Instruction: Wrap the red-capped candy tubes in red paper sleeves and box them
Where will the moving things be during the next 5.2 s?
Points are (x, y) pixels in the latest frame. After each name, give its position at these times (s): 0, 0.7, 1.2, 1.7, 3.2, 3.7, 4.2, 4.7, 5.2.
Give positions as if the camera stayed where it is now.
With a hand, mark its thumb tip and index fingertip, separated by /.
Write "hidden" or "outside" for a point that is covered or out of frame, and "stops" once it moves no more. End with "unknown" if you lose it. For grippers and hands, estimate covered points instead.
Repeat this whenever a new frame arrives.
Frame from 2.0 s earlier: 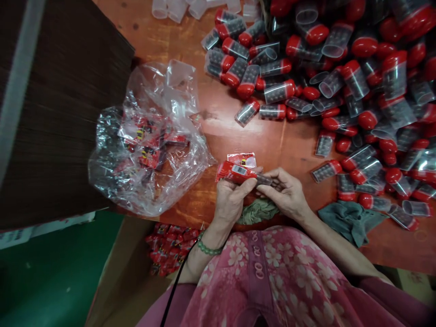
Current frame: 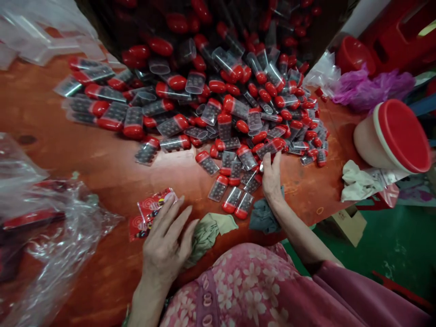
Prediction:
red-capped candy tube: hidden hidden (260, 180) (229, 189) (204, 196) (190, 222) (198, 185) (191, 192) (190, 194)
red printed paper sleeve: (140, 227) (140, 227) (140, 227) (140, 227) (140, 227) (140, 227) (146, 220) (152, 214) (158, 207)
left hand: (194, 222)/(196, 207) (194, 216)/(196, 204) (253, 198)/(249, 171) (231, 200)/(238, 196) (205, 195)/(213, 202) (174, 221)/(196, 211) (162, 218)/(166, 207) (158, 217)/(162, 201) (162, 214)/(165, 215)
right hand: (267, 155)/(277, 142) (279, 161)/(277, 157) (271, 170)/(264, 179) (229, 191)/(216, 181) (210, 230)/(191, 180) (205, 211)/(181, 214) (194, 193)/(200, 185) (179, 211)/(189, 196) (184, 192)/(186, 193)

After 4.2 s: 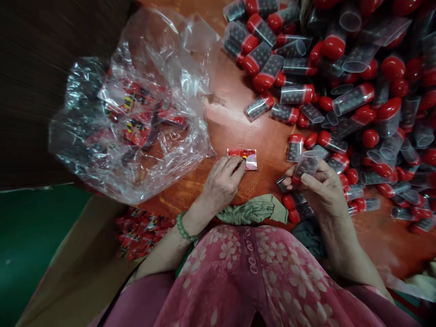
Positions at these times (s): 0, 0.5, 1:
red-capped candy tube: (305, 169) (298, 172) (288, 172)
red printed paper sleeve: (231, 166) (238, 164) (244, 161)
right hand: (301, 175)/(299, 168) (281, 182)/(286, 172) (288, 167)/(280, 166)

